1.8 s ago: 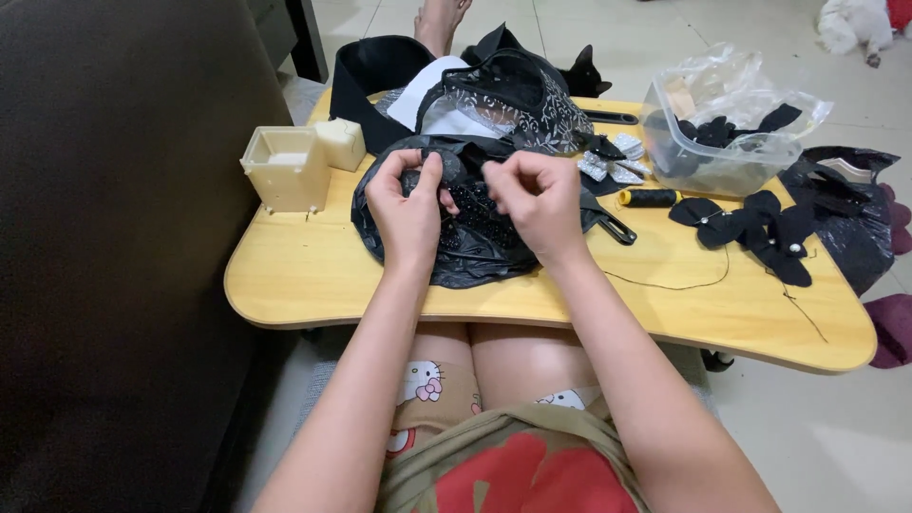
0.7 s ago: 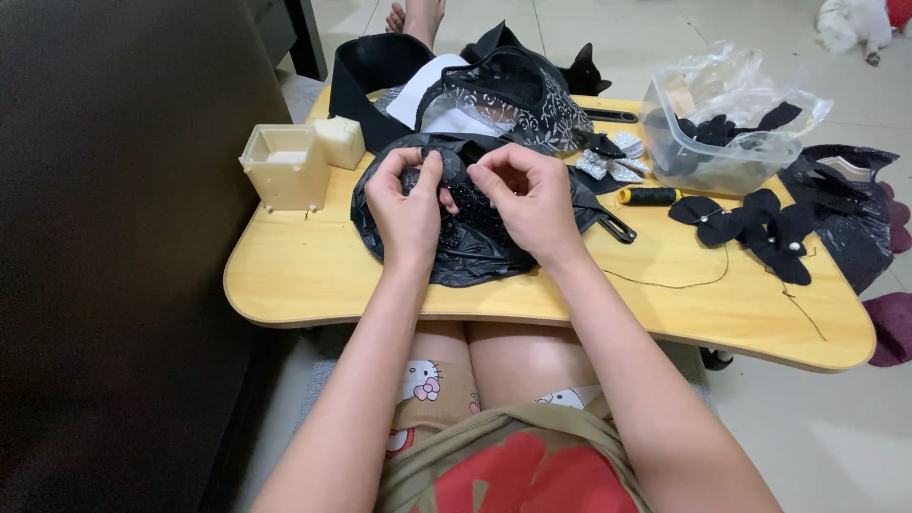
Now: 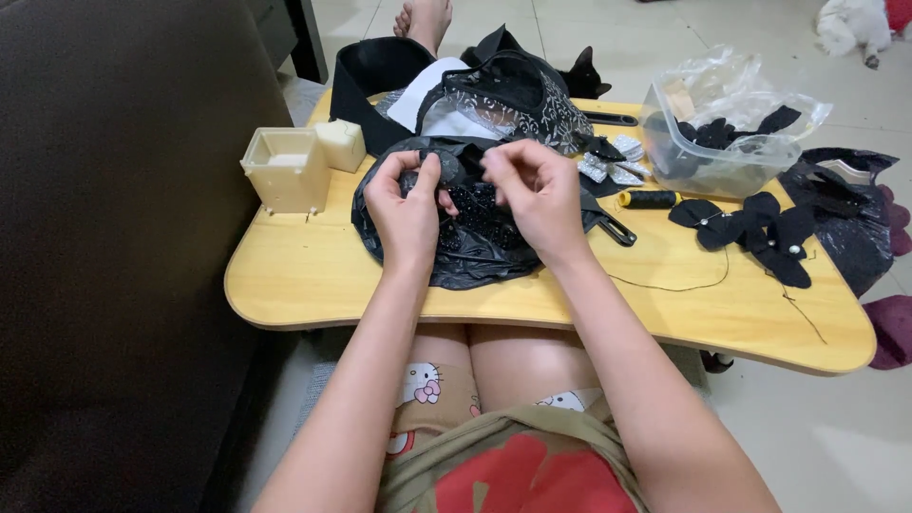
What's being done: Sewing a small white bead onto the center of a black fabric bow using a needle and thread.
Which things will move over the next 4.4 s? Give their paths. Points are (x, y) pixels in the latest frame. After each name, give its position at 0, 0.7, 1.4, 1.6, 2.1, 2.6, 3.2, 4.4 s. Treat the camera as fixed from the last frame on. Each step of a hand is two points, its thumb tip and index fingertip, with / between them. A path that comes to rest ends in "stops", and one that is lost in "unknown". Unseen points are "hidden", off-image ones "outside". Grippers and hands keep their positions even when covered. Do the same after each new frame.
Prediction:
black fabric bow: (435, 172) (439, 171) (438, 172) (440, 172) (431, 167) (451, 173) (457, 177) (458, 191)
left hand: (430, 156)/(436, 159) (436, 158)/(442, 160) (428, 154)/(434, 158) (432, 155)/(438, 158) (417, 156)/(423, 157) (444, 154)/(448, 158) (411, 140)/(434, 158) (444, 159)/(409, 132)
right hand: (489, 153)/(484, 165) (491, 175)/(482, 179) (473, 174)/(469, 175) (474, 176)/(467, 179) (522, 165)/(517, 173) (461, 181)/(469, 193) (481, 166)/(479, 188) (478, 176)/(472, 199)

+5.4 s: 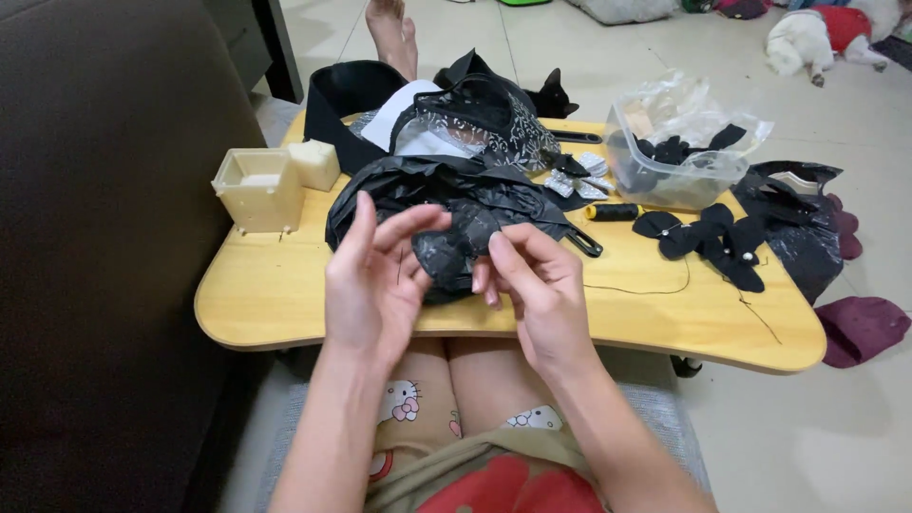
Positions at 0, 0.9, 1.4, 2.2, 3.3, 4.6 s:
black fabric bow: (460, 239) (456, 255) (458, 264) (446, 257) (450, 266) (443, 261)
left hand: (356, 196)/(425, 206) (463, 245)/(461, 240) (458, 255)/(473, 250) (448, 257)/(460, 254) (452, 265)/(454, 276) (452, 250)/(456, 254)
right hand: (497, 240)/(480, 245) (486, 234)/(475, 234) (487, 245)/(478, 256) (512, 240)/(510, 249) (492, 249)/(477, 260) (494, 241)/(481, 257)

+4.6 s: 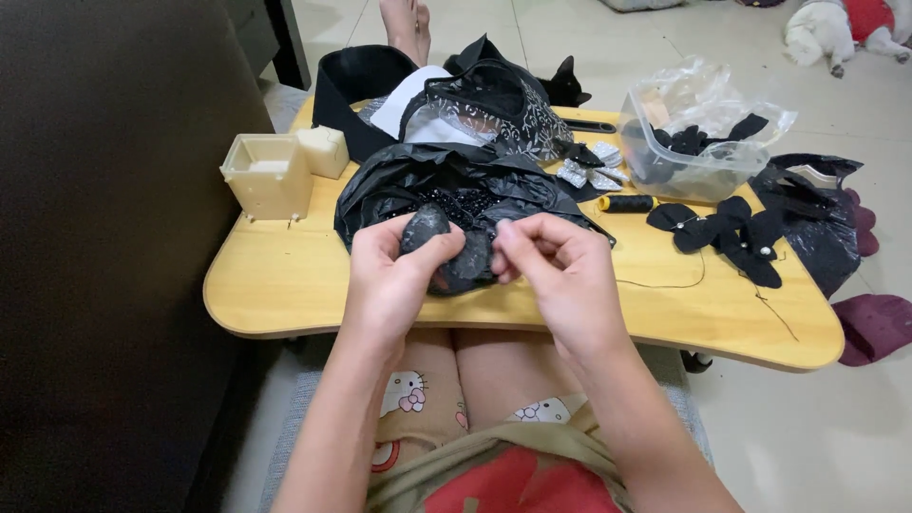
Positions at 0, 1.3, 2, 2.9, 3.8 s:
black fabric bow: (452, 249) (449, 252) (516, 192) (506, 200) (482, 254)
left hand: (461, 238)/(465, 243) (461, 231)/(461, 231) (398, 242)/(367, 205) (409, 208)/(424, 207) (483, 248)/(493, 254)
right hand: (504, 229)/(491, 245) (485, 262)/(472, 256) (534, 221)/(542, 219) (532, 221)/(524, 238) (511, 240)/(508, 235)

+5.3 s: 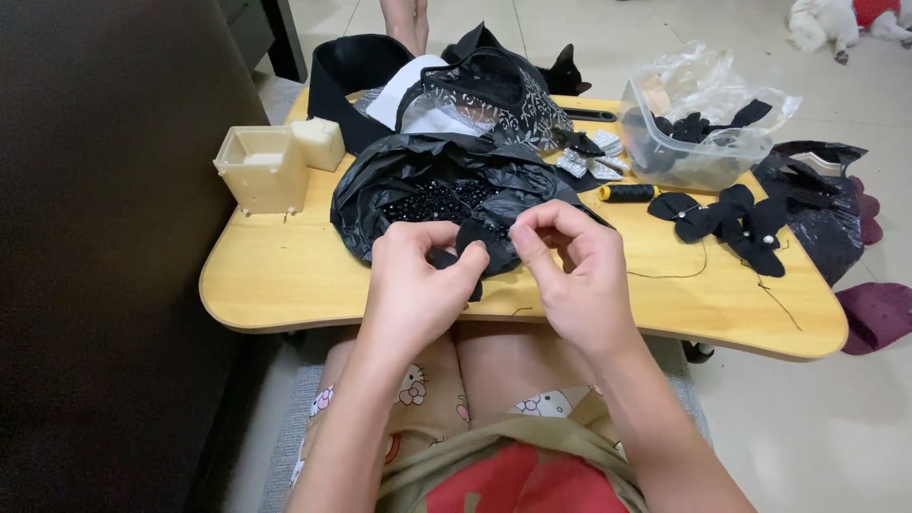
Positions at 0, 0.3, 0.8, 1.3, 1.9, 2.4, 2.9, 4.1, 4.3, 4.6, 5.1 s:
black fabric bow: (473, 251) (470, 252) (466, 255) (480, 268) (492, 268) (485, 265) stops
left hand: (471, 249)/(479, 262) (463, 248)/(472, 263) (461, 253)/(472, 265) (478, 271)/(486, 286) (495, 269)/(499, 284) (490, 266)/(497, 267) (486, 262)/(488, 258) (486, 266)/(488, 270) (485, 265)/(490, 271) (487, 267)/(491, 275) (481, 262)/(486, 280)
right hand: (514, 230)/(506, 240) (538, 214)/(527, 237) (539, 219)/(529, 230) (537, 216)/(527, 224) (518, 226)/(513, 252) (506, 240)/(507, 255) (516, 241)/(508, 242) (520, 239)/(512, 234) (521, 245)/(516, 233) (513, 239)/(509, 247) (504, 241)/(506, 237)

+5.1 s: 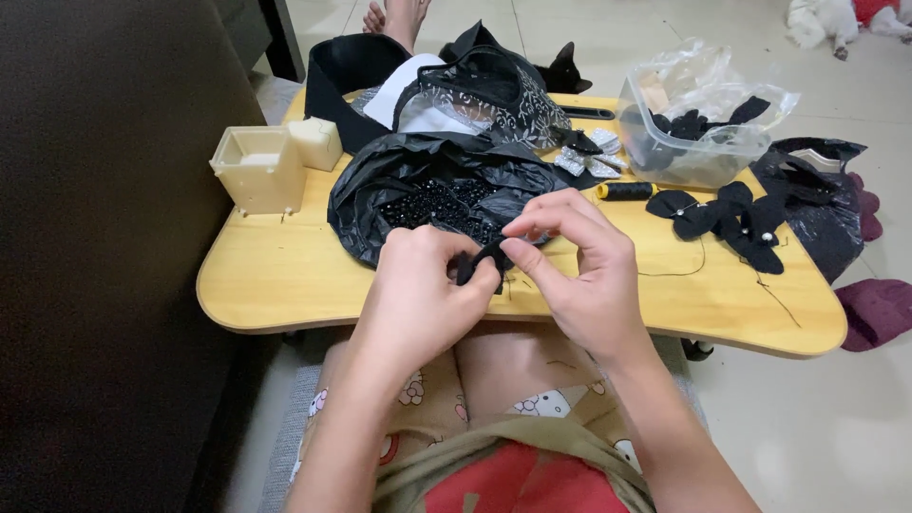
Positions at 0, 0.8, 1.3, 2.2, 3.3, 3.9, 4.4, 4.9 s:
black fabric bow: (483, 261) (485, 268) (475, 269) (478, 241) (486, 252) (511, 239) (489, 218) (485, 238)
left hand: (480, 261)/(485, 279) (490, 255)/(477, 305) (479, 260)/(482, 286) (460, 224)/(491, 202) (480, 251)/(500, 237) (500, 245)/(515, 233) (468, 221)/(488, 193) (470, 223)/(502, 209)
right hand: (503, 240)/(504, 235) (504, 240)/(500, 243) (546, 221)/(537, 227) (508, 236)/(498, 233) (517, 233)/(507, 250) (547, 223)/(535, 230) (533, 225)/(523, 225) (521, 221)/(508, 219)

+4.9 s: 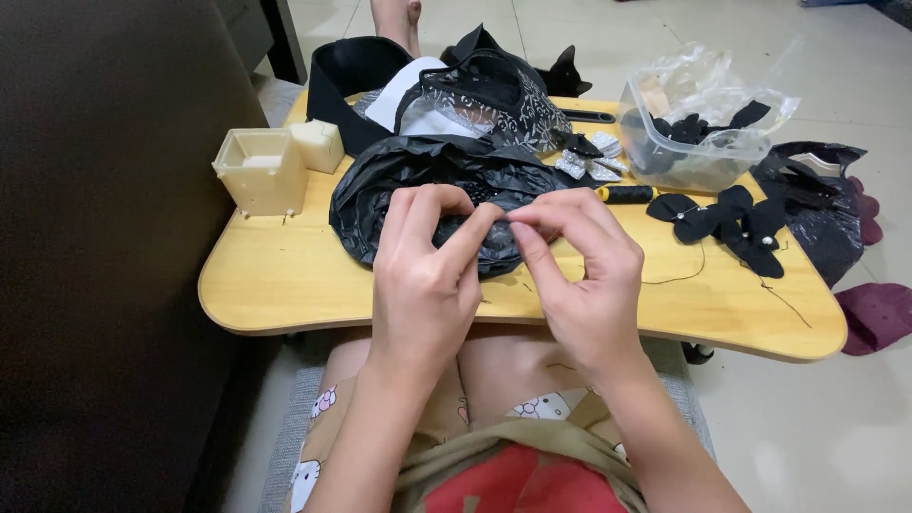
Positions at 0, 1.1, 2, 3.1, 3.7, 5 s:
black fabric bow: (484, 238) (468, 237) (473, 253) (474, 253) (474, 253) (465, 253)
left hand: (470, 224)/(500, 210) (454, 225)/(488, 215) (435, 234)/(493, 232) (435, 236)/(499, 235) (445, 241)/(495, 232) (447, 241)/(480, 232)
right hand: (519, 221)/(506, 219) (546, 228)/(552, 217) (513, 236)/(501, 244) (541, 236)/(539, 241) (505, 240)/(497, 245) (488, 251)/(485, 232)

